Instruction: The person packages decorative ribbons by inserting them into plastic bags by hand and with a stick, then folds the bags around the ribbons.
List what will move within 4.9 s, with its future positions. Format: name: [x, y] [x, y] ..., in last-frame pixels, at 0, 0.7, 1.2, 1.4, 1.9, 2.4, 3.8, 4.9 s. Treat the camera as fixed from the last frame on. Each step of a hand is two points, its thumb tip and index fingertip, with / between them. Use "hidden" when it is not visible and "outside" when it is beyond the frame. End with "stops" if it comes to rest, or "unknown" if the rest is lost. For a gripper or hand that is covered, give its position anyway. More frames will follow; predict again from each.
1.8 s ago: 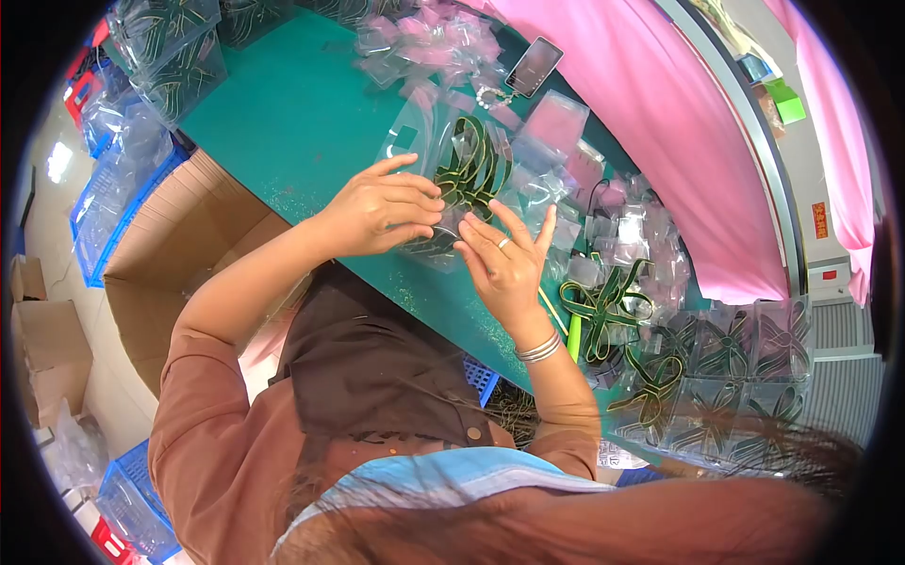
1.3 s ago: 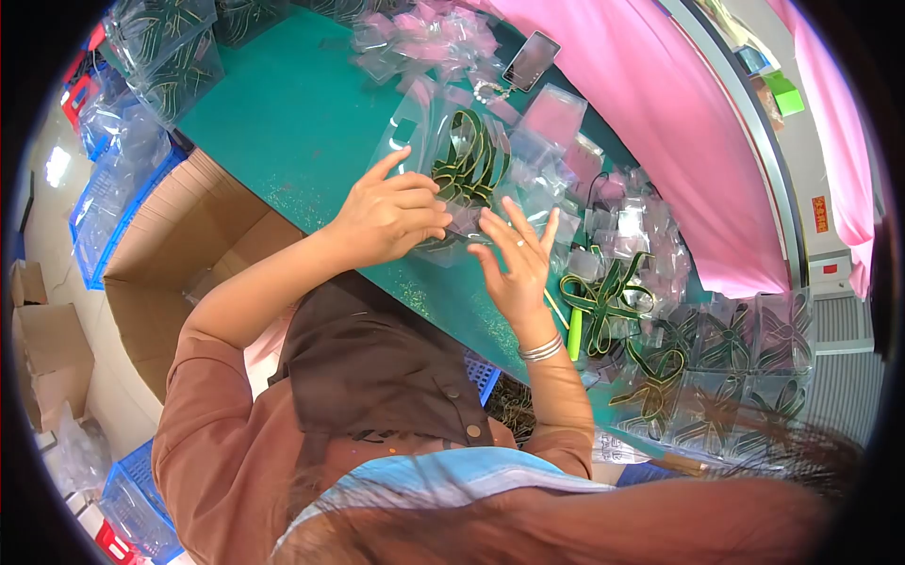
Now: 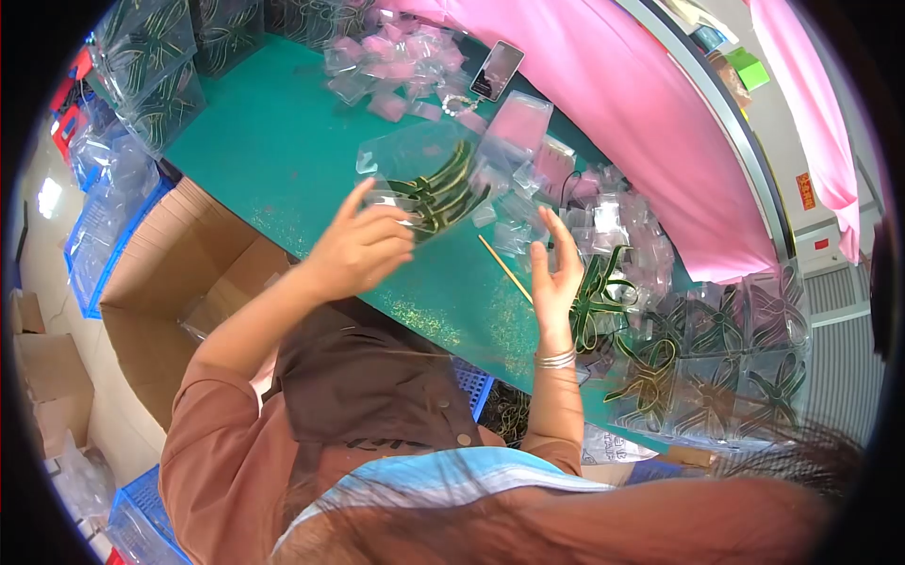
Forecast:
clear plastic box with green ribbon bows: [424, 181] [377, 184] [364, 184] [366, 181] [365, 180] [367, 177] [365, 180] [384, 180]
left hand: [413, 253]/[414, 244] [355, 213]/[358, 208] [348, 241]/[360, 165] [351, 224]/[368, 173] [348, 221]/[359, 206] [356, 223]/[358, 208] [354, 214]/[358, 197] [382, 215]/[375, 217]
right hand: [545, 245]/[554, 210] [471, 188]/[465, 181] [415, 240]/[414, 189] [402, 231]/[377, 176] [403, 231]/[379, 203] [406, 231]/[394, 207] [407, 214]/[398, 200] [410, 228]/[409, 216]

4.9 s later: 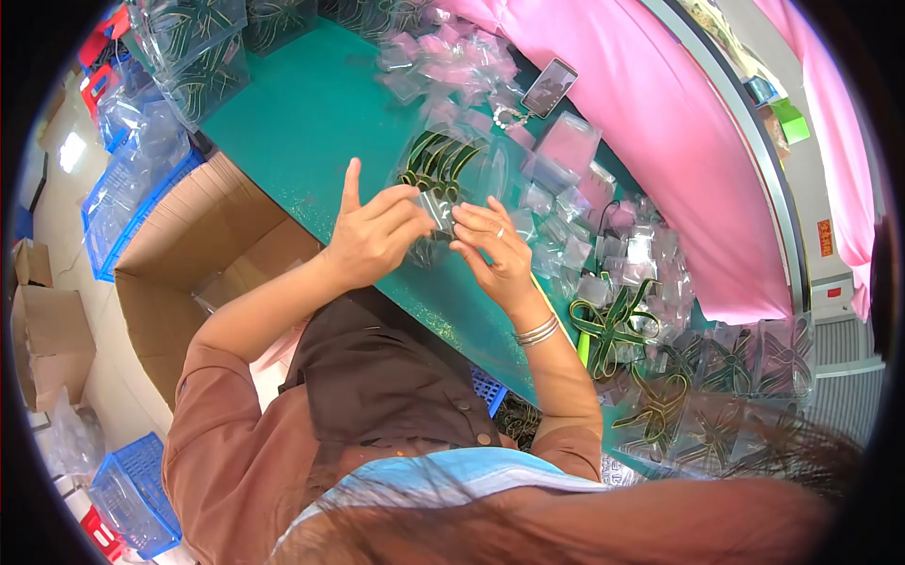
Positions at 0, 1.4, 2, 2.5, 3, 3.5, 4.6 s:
clear plastic box with green ribbon bows: [445, 191] [478, 227] [476, 224] [476, 224] [479, 222] [487, 226] [474, 204]
left hand: [439, 226]/[433, 227] [450, 221]/[443, 185] [442, 259]/[451, 228] [439, 253]/[445, 233] [458, 257]/[465, 242] [479, 263]/[479, 254] [429, 277]/[452, 265]
right hand: [464, 242]/[467, 231] [543, 254]/[553, 244] [509, 289]/[522, 253] [508, 283]/[517, 256] [502, 276]/[505, 255] [517, 279]/[528, 261] [557, 193]/[557, 163]

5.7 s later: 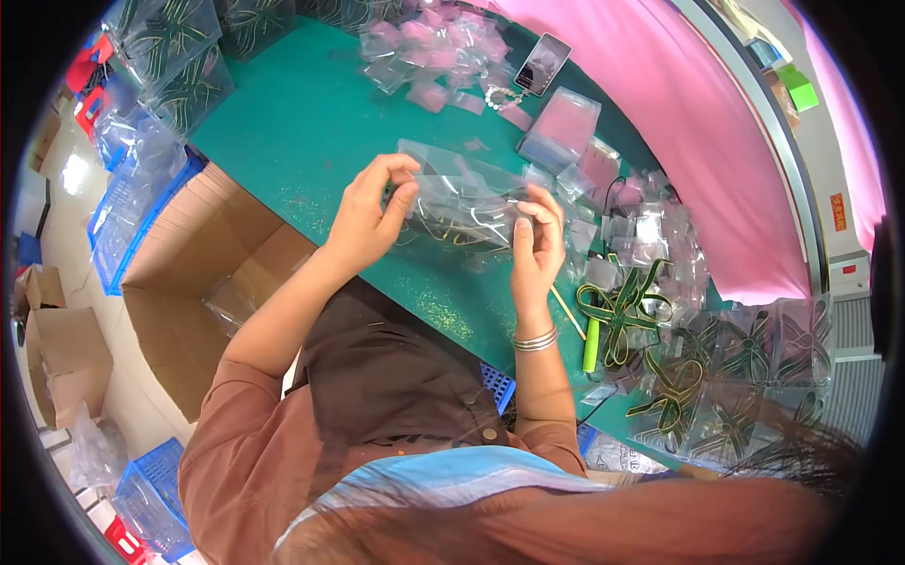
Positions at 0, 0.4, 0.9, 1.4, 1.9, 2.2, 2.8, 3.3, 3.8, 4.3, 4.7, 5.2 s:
clear plastic box with green ribbon bows: [460, 201] [455, 206] [455, 208] [456, 208] [459, 204] [461, 202] [453, 218] [448, 216] [447, 214] [449, 213] [444, 214] [450, 208]
left hand: [426, 184]/[424, 180] [413, 227]/[421, 213] [418, 227]/[420, 213] [446, 234]/[449, 220] [467, 238]/[465, 226] [473, 237]/[471, 226] [464, 241]/[482, 139] [460, 242]/[477, 140] [460, 242]/[480, 147] unknown
right hand: [532, 216]/[533, 204] [498, 257]/[504, 230] [499, 249]/[504, 233] [480, 247]/[487, 231] [484, 246]/[493, 229] [516, 251]/[524, 241] [483, 210]/[494, 182] [488, 206]/[499, 191] [486, 205]/[487, 194] [488, 199]/[483, 184] [484, 205]/[479, 193] [548, 209]/[556, 180]

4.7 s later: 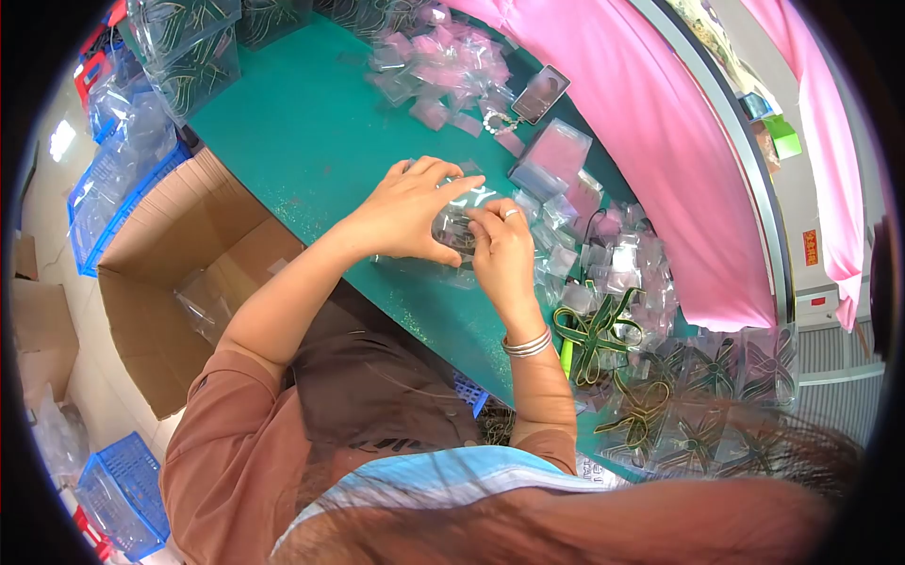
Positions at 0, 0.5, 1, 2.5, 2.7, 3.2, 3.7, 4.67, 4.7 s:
clear plastic box with green ribbon bows: [450, 230] [460, 226] [473, 234] [735, 476] [706, 454] outside [653, 555] [619, 329] [608, 319]
green gold-edged ribbon bow: [635, 411] [635, 411] [635, 411] [635, 411] [635, 411] [653, 403] [659, 354] hidden hidden
left hand: [458, 257]/[491, 178] [425, 251]/[438, 140] [445, 271]/[436, 160] [489, 342]/[514, 321] [510, 362]/[534, 345] [624, 455]/[643, 448] [653, 380]/[656, 377] [546, 314]/[562, 268] [540, 308]/[554, 255]
right hand: [486, 225]/[483, 214] [546, 235]/[555, 210] [494, 303]/[543, 232] [706, 506]/[719, 524] [676, 491]/[694, 508] outside outside [625, 386]/[655, 382] [614, 376]/[647, 368]

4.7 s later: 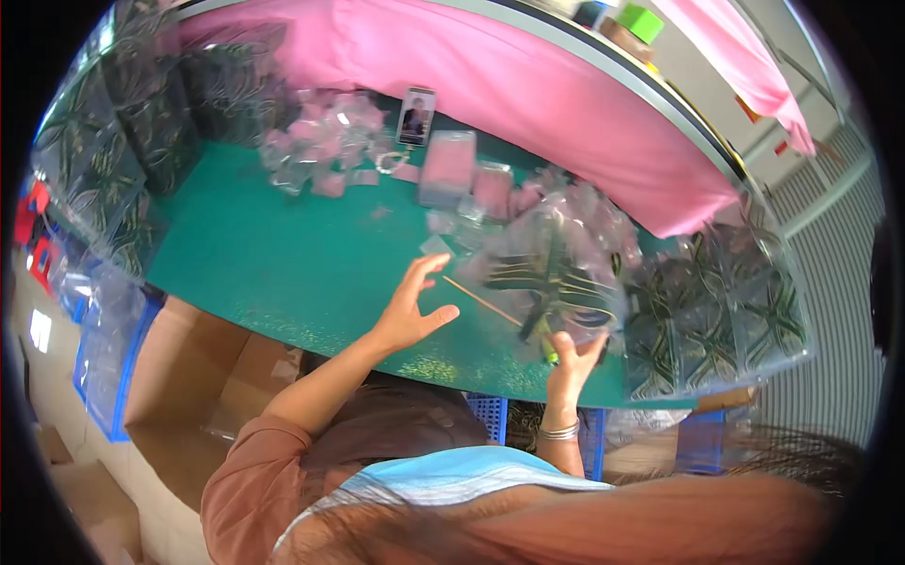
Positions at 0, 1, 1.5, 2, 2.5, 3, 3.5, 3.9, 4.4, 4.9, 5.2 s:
clear plastic box with green ribbon bows: [546, 287] [476, 316] [246, 242] [205, 246] stops
left hand: [468, 309]/[459, 259] [442, 355]/[421, 272] [263, 281]/[207, 275] [233, 283]/[179, 278] [203, 274]/[183, 267] [364, 376]/[387, 404] [359, 480]/[318, 509] [331, 358]/[338, 360] [341, 328]/[346, 316] [362, 369]/[366, 354] [347, 392]/[365, 379]
right hand: [571, 334]/[609, 310] [523, 361]/[538, 314] [520, 356]/[525, 330] [506, 366]/[505, 347] [523, 307]/[524, 286] [684, 390]/[708, 376] [657, 517]/[650, 525] [539, 363]/[535, 348] [507, 362]/[510, 338] [499, 388]/[499, 364] [468, 404]/[464, 380]

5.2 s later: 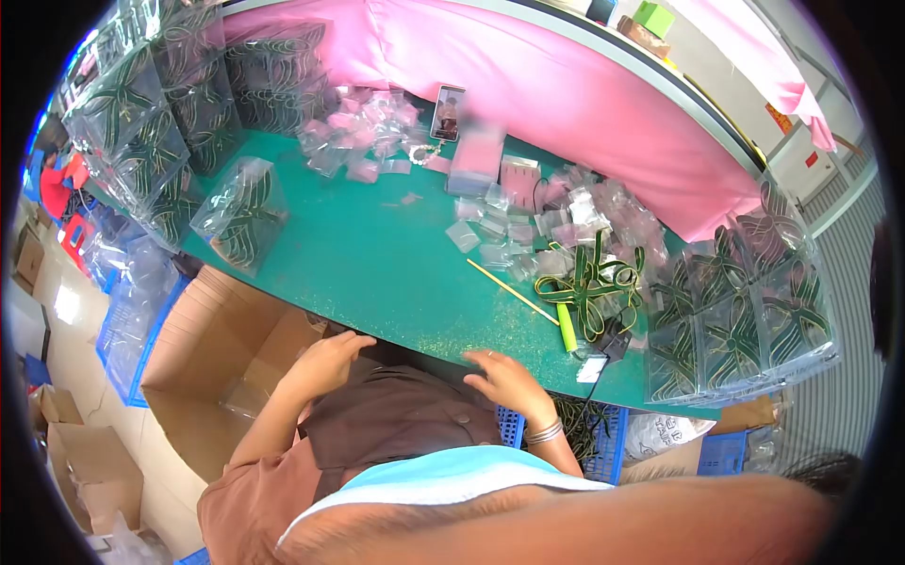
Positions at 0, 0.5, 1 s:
left hand: [359, 354]/[378, 343] [393, 379]/[390, 355] [327, 343]/[306, 319]
right hand: [479, 380]/[478, 356] [467, 401]/[457, 387] unknown

